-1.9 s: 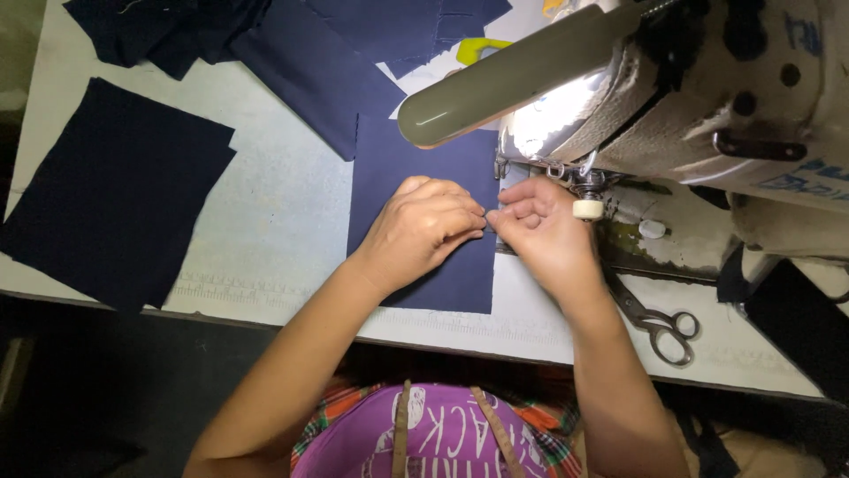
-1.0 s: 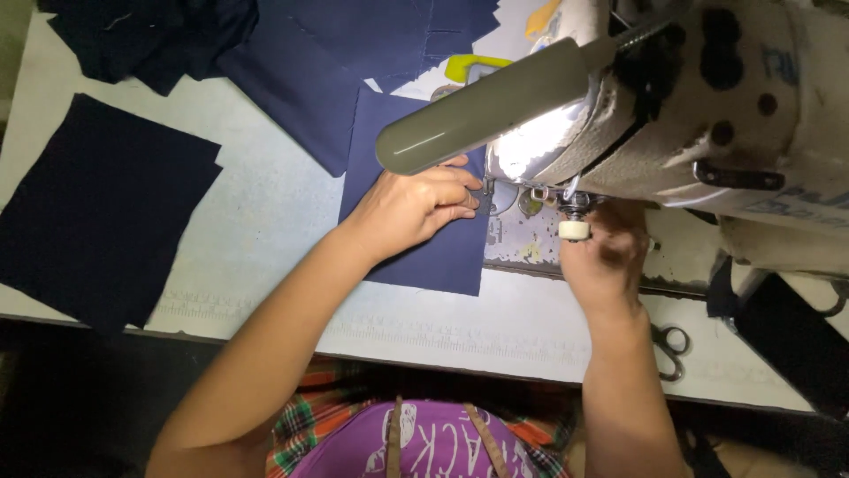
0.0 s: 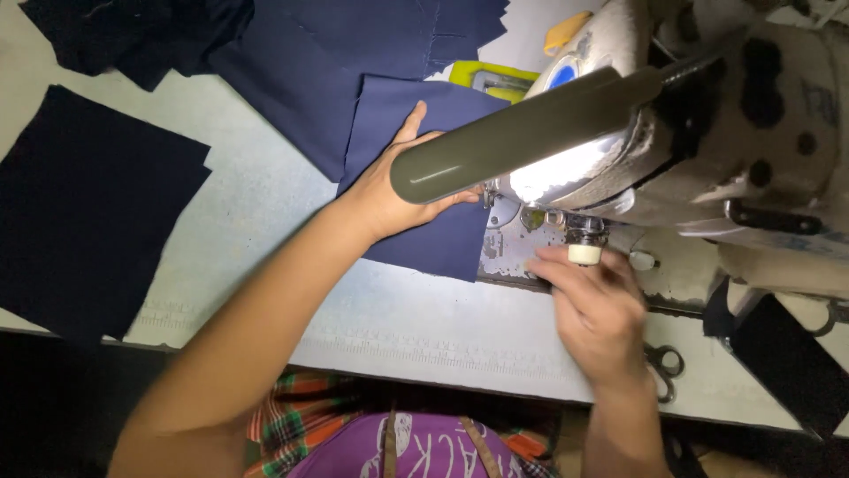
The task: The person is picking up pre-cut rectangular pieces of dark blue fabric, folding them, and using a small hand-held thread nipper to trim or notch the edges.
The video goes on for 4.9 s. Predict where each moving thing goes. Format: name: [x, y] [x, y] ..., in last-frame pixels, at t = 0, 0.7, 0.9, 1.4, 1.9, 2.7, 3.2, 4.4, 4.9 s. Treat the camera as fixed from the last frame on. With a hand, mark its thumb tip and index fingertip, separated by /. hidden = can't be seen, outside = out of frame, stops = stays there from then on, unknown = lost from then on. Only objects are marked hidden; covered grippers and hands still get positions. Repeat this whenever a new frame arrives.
navy fabric rectangle with tab: [418, 182] [392, 173] [376, 209] [390, 279] [398, 276] [400, 277] [390, 290] [374, 301] [437, 327]
folded navy fabric piece: [285, 106] [265, 154] [239, 206] [264, 246] [282, 237] [282, 237] [282, 237] [112, 216] [386, 338]
metal scissors: [659, 365] [605, 334] [557, 313] [576, 315] [601, 346] stops
white tailor's chalk: [642, 260] [642, 260] [642, 260] [642, 260] [642, 265] [475, 283] [601, 279] hidden [610, 276]
small black ribbon tab: [471, 194] [452, 177] [432, 197] [450, 279] [460, 283] [458, 289] [453, 298] [443, 289] [507, 329]
left hand: [476, 199]/[470, 178] [391, 168]/[430, 115] [384, 192]/[394, 139] [398, 265]/[425, 219] [454, 343]/[460, 299] [450, 351]/[463, 308] [317, 266]/[343, 250] [77, 283]/[69, 269] [366, 325]/[369, 327]
right hand: [560, 272]/[530, 274] [553, 321]/[552, 297] [498, 282]/[514, 276] [520, 262]/[527, 263] [652, 282]/[655, 261] [481, 301]/[468, 296] [609, 298]/[609, 282] [435, 339]/[422, 314] [502, 386]/[459, 325]

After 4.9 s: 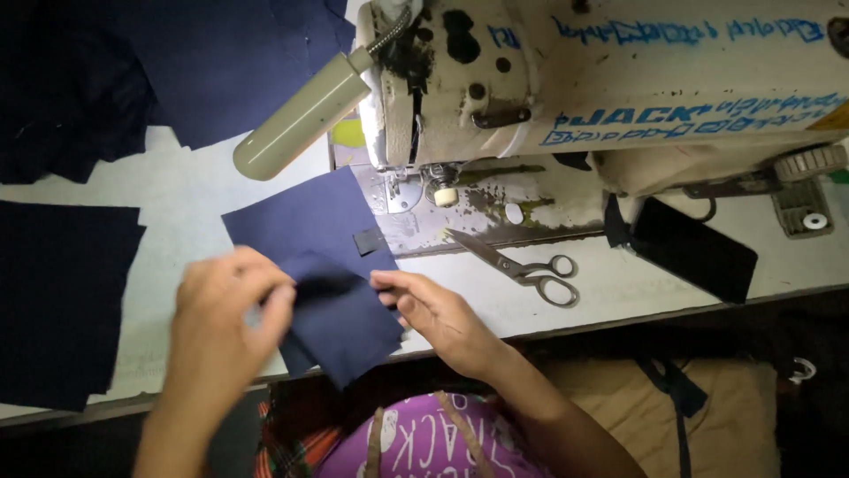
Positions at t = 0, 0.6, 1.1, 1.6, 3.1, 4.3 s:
navy fabric rectangle with tab: [316, 255] [256, 275] [287, 266] [267, 271] [183, 49] [216, 81]
folded navy fabric piece: [316, 303] [361, 397] [313, 284] hidden hidden hidden
dark navy fabric rectangle: [64, 303] [64, 303] [64, 303] [64, 303] [64, 303] [83, 232]
metal scissors: [520, 271] [520, 271] [520, 271] [520, 271] [520, 271] [554, 253]
small black ribbon tab: [367, 240] [305, 253] [304, 240] [303, 230] hidden hidden
left hand: [288, 290]/[290, 291] [263, 455]/[291, 378] [253, 272]/[250, 235] [224, 297]/[209, 248] outside/[60, 6] [29, 264]/[61, 257]
right hand: [403, 301]/[375, 276] [433, 379]/[407, 333] [396, 299]/[399, 260] [367, 321]/[348, 305] [405, 305]/[397, 288] [507, 248]/[506, 235]

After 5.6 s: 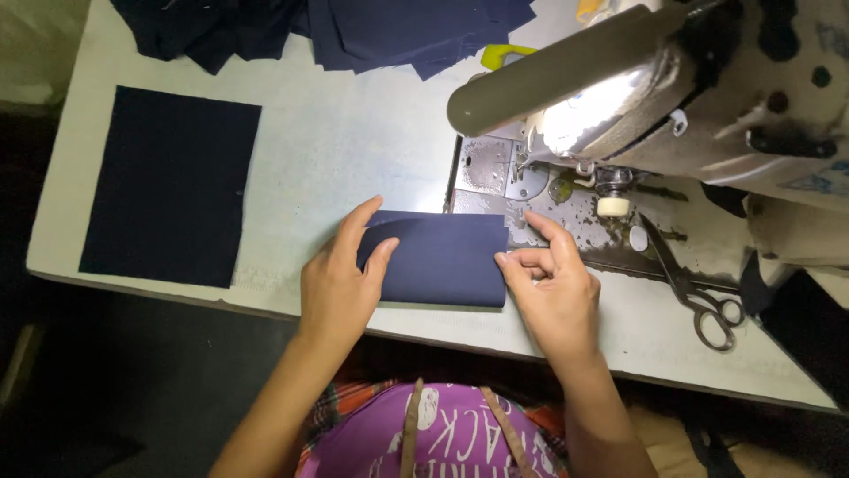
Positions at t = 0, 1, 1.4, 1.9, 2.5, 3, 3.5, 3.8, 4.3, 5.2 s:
dark navy fabric rectangle: [435, 259] [407, 267] [399, 279] [399, 281] [396, 279] [407, 283] [433, 245] [437, 244] [418, 243] [397, 223]
dark navy fabric rectangle: [172, 187] [172, 187] [172, 187] [172, 187] [172, 187] [172, 187] [172, 187] [172, 187] [172, 187] [201, 169]
metal scissors: [690, 292] [690, 292] [690, 292] [690, 292] [690, 292] [675, 265] [572, 315] [528, 309] [577, 299] [672, 313]
left hand: [395, 244]/[379, 199] [485, 333]/[498, 298] [478, 347]/[493, 317] [479, 347]/[493, 317] [476, 347]/[490, 315] [455, 348]/[480, 336] [487, 300]/[486, 303] [482, 302]/[473, 308] [477, 306]/[477, 288] [224, 212]/[213, 197]
right hand: [507, 256]/[527, 217] [577, 258]/[584, 240] [735, 240]/[740, 218] [708, 263]/[708, 245] [762, 253]/[812, 235] [658, 268]/[676, 240] [545, 312]/[536, 313] [492, 316]/[501, 320] [542, 292]/[542, 304] [404, 235]/[397, 211]

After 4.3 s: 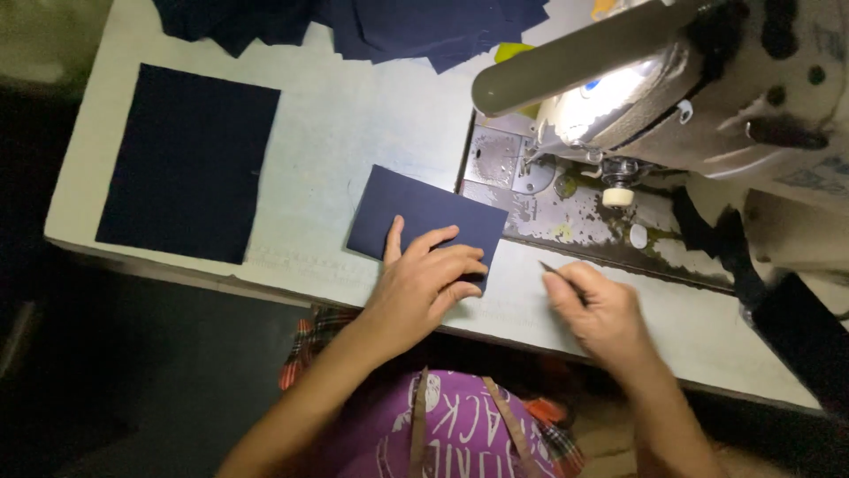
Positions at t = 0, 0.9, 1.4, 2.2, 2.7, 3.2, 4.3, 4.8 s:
dark navy fabric rectangle: [424, 228] [404, 211] [369, 34] stops
dark navy fabric rectangle: [188, 163] [194, 152] [350, 240] [421, 240] [435, 226] [422, 245] [432, 224] [432, 224]
metal scissors: [577, 289] [675, 313] stops
small black ribbon tab: hidden hidden hidden hidden hidden [754, 264] [691, 280] [799, 254]
left hand: [482, 288]/[482, 271] [238, 188]/[229, 172] [377, 269]/[386, 269] [460, 222]/[471, 192] [486, 214]/[498, 191] [466, 223]/[479, 190] [572, 251]/[616, 248] [680, 234]/[698, 224]
right hand: [544, 280]/[543, 292] [413, 218]/[406, 195] [372, 155]/[380, 117] [581, 400]/[577, 380] [676, 434]/[672, 424] [754, 291]/[764, 268] [713, 284]/[705, 287] [794, 264]/[800, 265]

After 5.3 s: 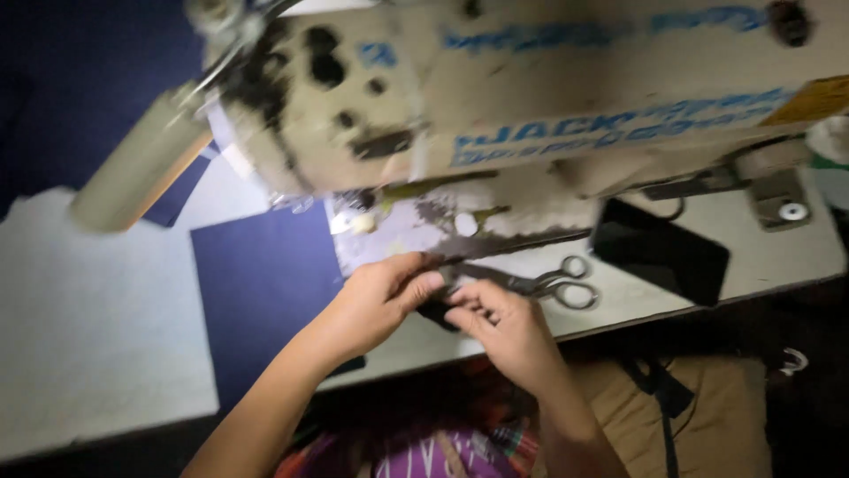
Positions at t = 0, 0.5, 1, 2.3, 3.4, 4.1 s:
small black ribbon tab: [438, 305] [413, 305] [432, 310] [322, 319] [325, 319] [323, 312]
left hand: [438, 278]/[441, 264] [402, 302]/[396, 259] [404, 307]/[403, 267] [308, 326]/[307, 310] [311, 318]/[291, 302] [268, 305]/[259, 291]
right hand: [449, 311]/[447, 297] [428, 322]/[425, 311] [430, 326]/[439, 308] [320, 328]/[337, 294] [343, 295]/[330, 283] [338, 301]/[337, 276]

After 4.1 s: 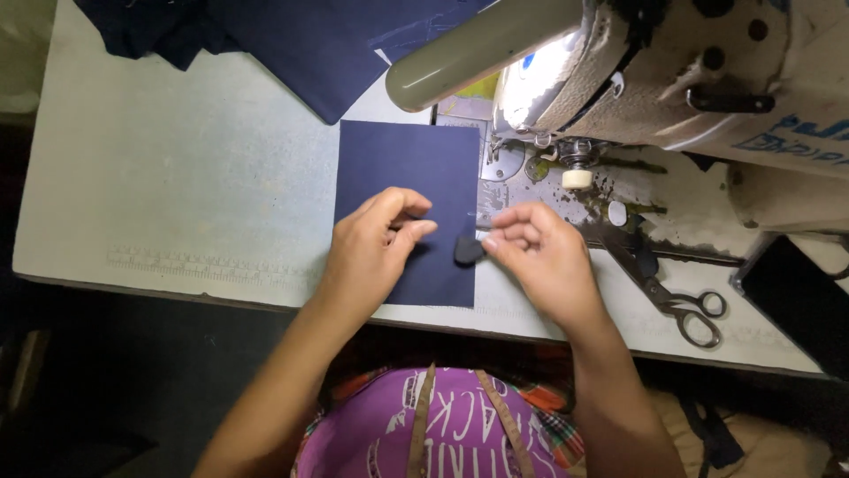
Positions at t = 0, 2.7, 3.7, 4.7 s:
dark navy fabric rectangle: [406, 215] [420, 170] [424, 186] [425, 184]
small black ribbon tab: [468, 250] [487, 163] hidden hidden
left hand: [434, 226]/[431, 210] [472, 178]/[475, 177] [478, 202]/[483, 199] [482, 198]/[485, 193]
right hand: [489, 244]/[492, 220] outside/[846, 260] [509, 222]/[495, 210] [533, 164]/[517, 159]

